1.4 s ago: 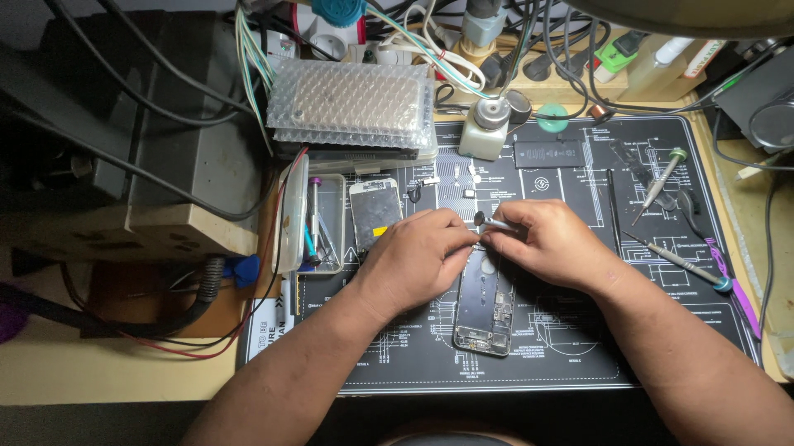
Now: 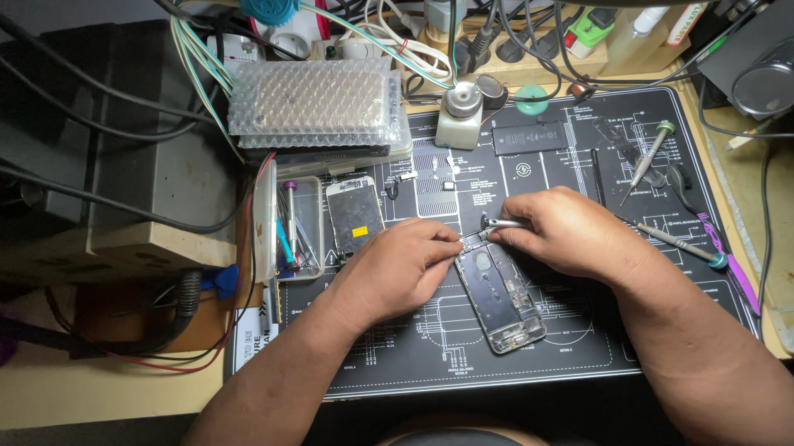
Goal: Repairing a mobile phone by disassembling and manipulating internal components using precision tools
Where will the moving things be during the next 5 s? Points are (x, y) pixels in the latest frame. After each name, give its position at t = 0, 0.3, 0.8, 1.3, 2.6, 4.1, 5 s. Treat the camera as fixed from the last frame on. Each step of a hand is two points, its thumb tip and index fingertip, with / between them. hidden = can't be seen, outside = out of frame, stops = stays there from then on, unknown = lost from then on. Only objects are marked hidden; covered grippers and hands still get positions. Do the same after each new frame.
silver precision screwdriver: (507, 223) (504, 219) (492, 255) (487, 254) (566, 160) (588, 142) (597, 138)
left hand: (450, 259)/(462, 255) (447, 261)/(459, 258) (448, 257)/(456, 257) (448, 260)/(451, 264) (448, 271)/(447, 265) (449, 267)/(452, 264) (449, 266)/(453, 262)
right hand: (502, 234)/(514, 235) (498, 227)/(512, 230) (493, 261)/(472, 255) (490, 259)/(466, 250) (539, 173)/(521, 175) (554, 156)/(560, 149) (564, 150)/(570, 143)

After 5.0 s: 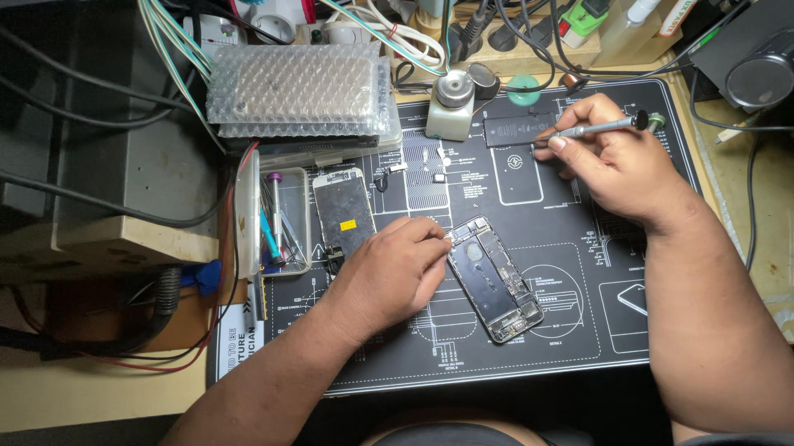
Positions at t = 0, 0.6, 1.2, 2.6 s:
silver precision screwdriver: (592, 129) (578, 146) (567, 156) (519, 182)
left hand: (441, 259)/(446, 255) (441, 260)/(444, 257) (443, 260)/(447, 254) (459, 232)/(459, 211)
right hand: (558, 141)/(564, 133) (549, 166)/(549, 164) (541, 178)/(548, 173) (484, 193)/(489, 203)

